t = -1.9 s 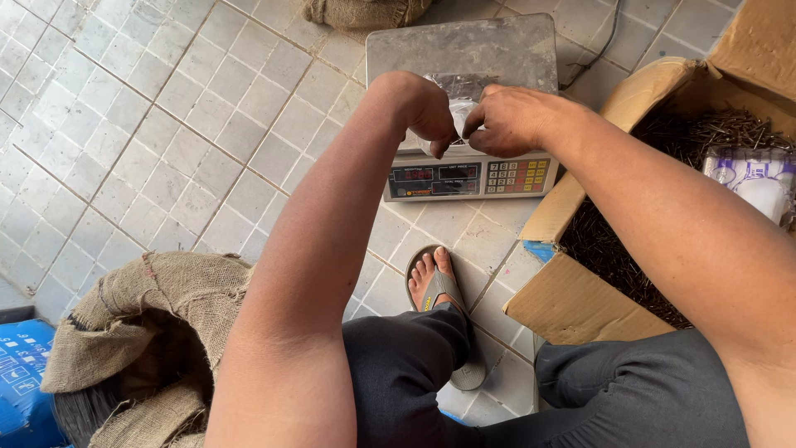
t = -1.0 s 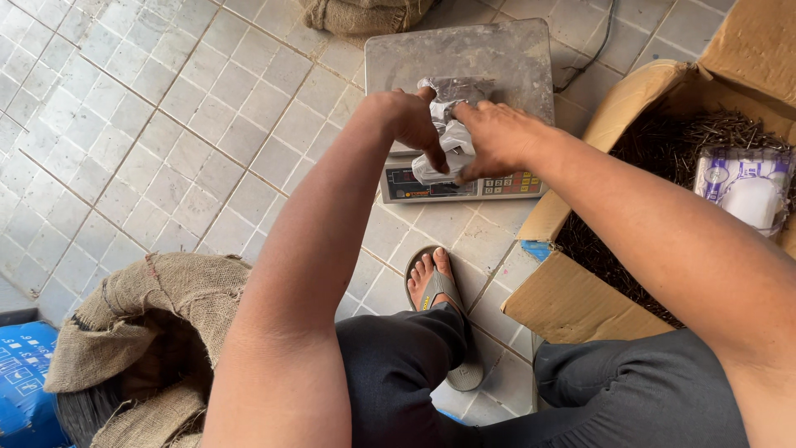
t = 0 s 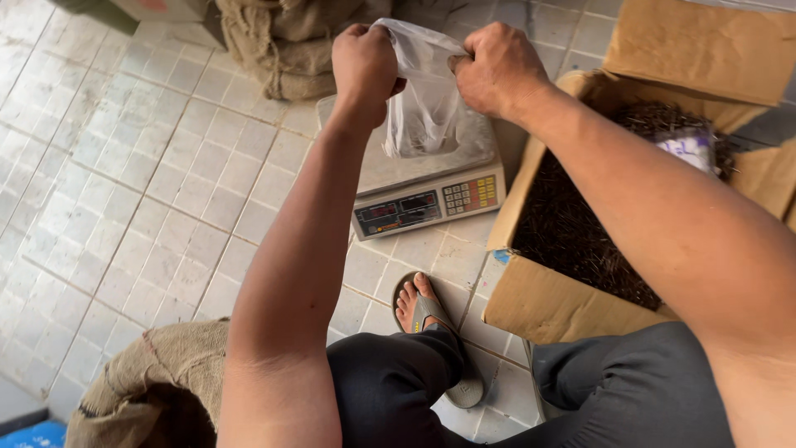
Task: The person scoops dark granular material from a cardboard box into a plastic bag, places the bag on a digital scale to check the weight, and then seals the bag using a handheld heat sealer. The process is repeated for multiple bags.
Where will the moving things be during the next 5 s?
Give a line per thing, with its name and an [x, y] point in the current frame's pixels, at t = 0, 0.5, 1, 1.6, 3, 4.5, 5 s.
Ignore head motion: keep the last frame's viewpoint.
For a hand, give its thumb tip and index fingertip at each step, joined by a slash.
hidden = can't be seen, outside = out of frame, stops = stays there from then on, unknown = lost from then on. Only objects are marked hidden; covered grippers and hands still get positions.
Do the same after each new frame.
clear plastic bag of nails: [423, 93] [627, 111] [674, 140] [614, 207] [587, 225] [591, 236] [598, 232]
left hand: [381, 40]/[386, 43] [606, 49]/[604, 76] [677, 81]/[679, 93] [591, 171]/[580, 169] [586, 258]/[562, 247] [568, 219]/[544, 200] [573, 213]/[548, 199]
right hand: [450, 62]/[475, 80] [672, 114]/[693, 133] [733, 144]/[741, 173] [649, 166]/[644, 171] [577, 258]/[591, 267] [662, 161]/[657, 164] [615, 221]/[640, 222]

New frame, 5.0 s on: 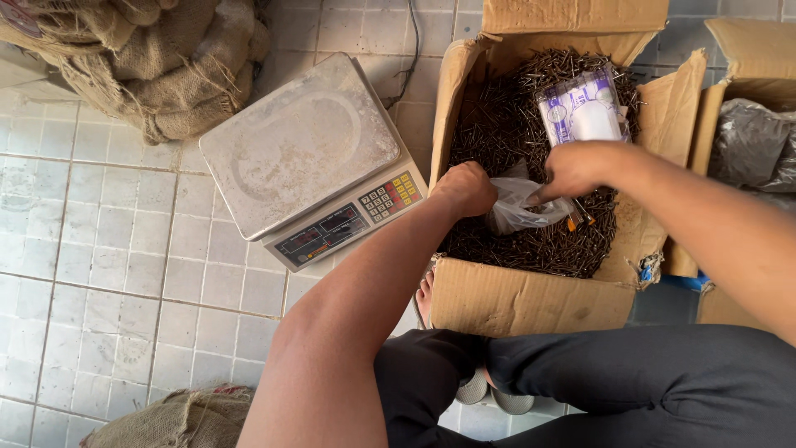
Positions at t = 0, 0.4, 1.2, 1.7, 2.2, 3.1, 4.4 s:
clear plastic bag of nails: [522, 205] [524, 206] [510, 172] [511, 165] [490, 193] [525, 183] [502, 174]
left hand: [497, 188]/[472, 178] [501, 190]/[477, 193] [472, 145]/[467, 156] [471, 156]/[471, 175] [479, 163]/[469, 171] [516, 201]/[500, 204] [466, 153]/[465, 175]
right hand: [529, 197]/[556, 190] [531, 189]/[557, 204] [535, 151]/[551, 168] [537, 142]/[547, 156] [491, 191]/[484, 189] [502, 196]/[508, 196] [568, 101]/[562, 92]

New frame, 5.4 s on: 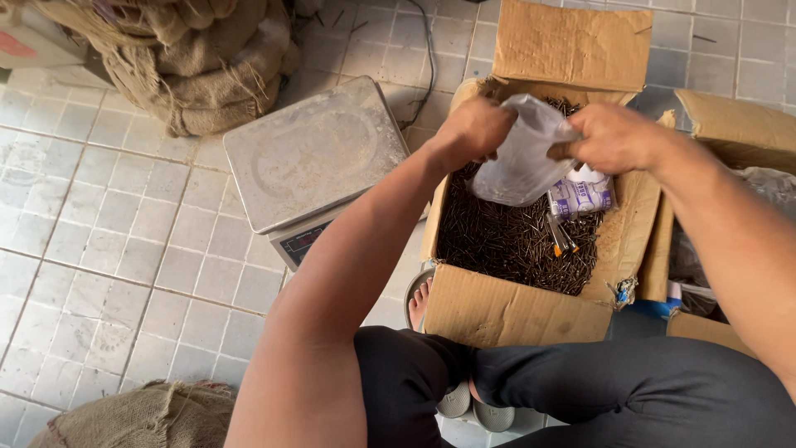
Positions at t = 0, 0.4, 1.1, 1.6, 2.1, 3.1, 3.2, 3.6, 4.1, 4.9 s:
clear plastic bag of nails: [522, 153] [485, 89] [281, 113] [275, 132] [295, 168] [328, 187] [328, 187] [328, 187] [323, 186] [290, 157]
left hand: [510, 112]/[505, 137] [446, 45]/[451, 69] [228, 82]/[244, 97] [229, 117]/[245, 126] [307, 175]/[304, 170] [278, 250]/[277, 231] [279, 245]/[276, 227] [288, 228]/[278, 214] [302, 234]/[284, 206] [306, 188]/[294, 177]
right hand: [551, 157]/[566, 163] [511, 47]/[520, 56] [284, 71]/[298, 80] [272, 103]/[281, 108] [305, 159]/[328, 167] [372, 186]/[343, 155] [372, 194]/[345, 153] [364, 199]/[310, 162] [353, 182]/[311, 169] [302, 173]/[304, 160]

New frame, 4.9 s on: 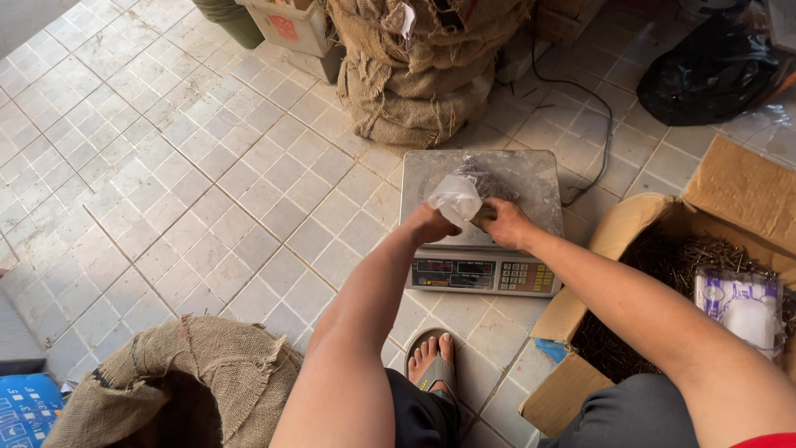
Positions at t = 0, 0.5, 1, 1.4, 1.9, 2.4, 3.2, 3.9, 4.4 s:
clear plastic bag of nails: [463, 197] [462, 190] [470, 205] [466, 202] [460, 208] [460, 208] [466, 209] [459, 171] [471, 161]
left hand: [465, 228]/[453, 214] [451, 204]/[437, 206] [464, 200]/[456, 210] [459, 202]/[452, 201] [422, 231]/[415, 211] [415, 229]/[414, 214] [441, 224]/[443, 219] [452, 157]/[458, 172] [475, 214]/[444, 175]
right hand: [473, 216]/[475, 204] [462, 213]/[465, 209] [470, 237]/[478, 227] [481, 251]/[473, 213] [507, 236]/[498, 217] [491, 238]/[491, 217] [473, 248]/[474, 211] [463, 208]/[480, 175] [493, 177]/[495, 185]

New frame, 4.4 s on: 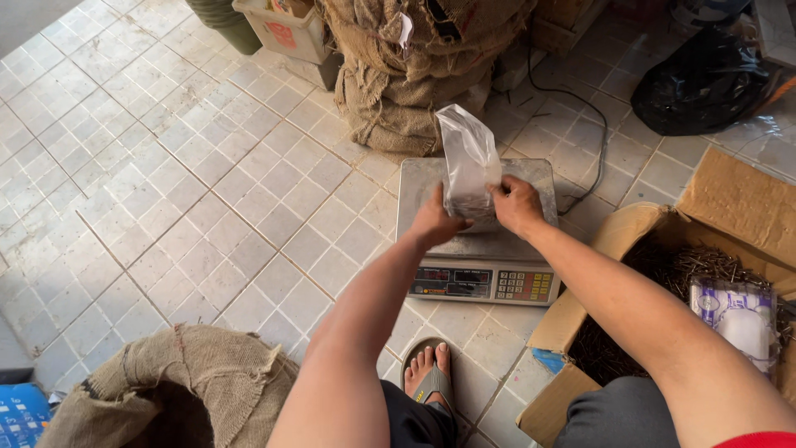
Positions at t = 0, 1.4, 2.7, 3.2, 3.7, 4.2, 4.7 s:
left hand: [475, 222]/[444, 182] [467, 224]/[449, 206] [480, 221]/[460, 201] [472, 228]/[449, 198] [467, 225]/[443, 194] [425, 109]/[417, 131] [445, 153]/[434, 155]
right hand: [492, 184]/[494, 193] [488, 224]/[492, 205] [471, 225]/[486, 204] [470, 227]/[493, 193] [472, 230]/[494, 190] [471, 195]/[495, 152] [485, 144]/[497, 148]

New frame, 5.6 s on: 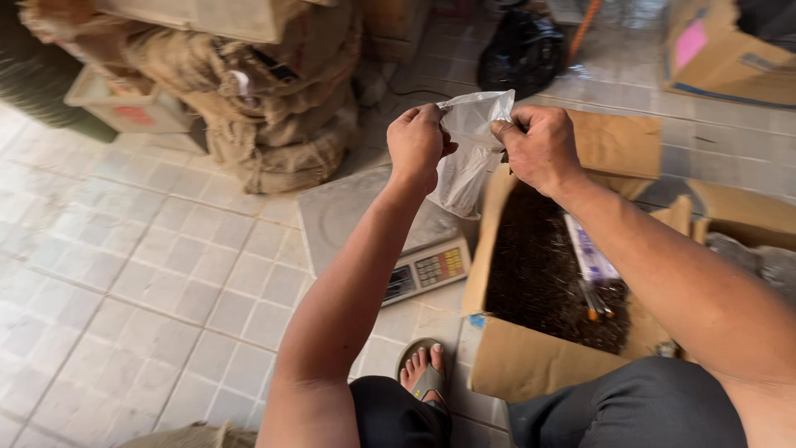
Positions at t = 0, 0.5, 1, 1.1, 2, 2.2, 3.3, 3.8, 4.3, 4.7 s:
clear plastic bag of nails: [470, 152] [568, 221] [564, 244] [560, 256] [548, 266] [553, 270] [565, 250] [560, 251] [570, 245] [603, 217]
left hand: [440, 113]/[446, 119] [558, 180]/[562, 189] [544, 233]/[545, 241] [550, 236]/[544, 241] [561, 273]/[553, 256] [559, 271]/[556, 254] [551, 231]/[542, 220] [563, 229]/[556, 219] [573, 218]/[575, 220] [616, 166]/[613, 169]
right hand: [498, 121]/[510, 140] [611, 196]/[616, 210] [595, 226]/[594, 228] [580, 246]/[570, 249] [530, 280]/[524, 274] [525, 279]/[522, 276] [613, 196]/[620, 187] [575, 251]/[566, 247] [575, 256]/[591, 258] [617, 220]/[637, 231]

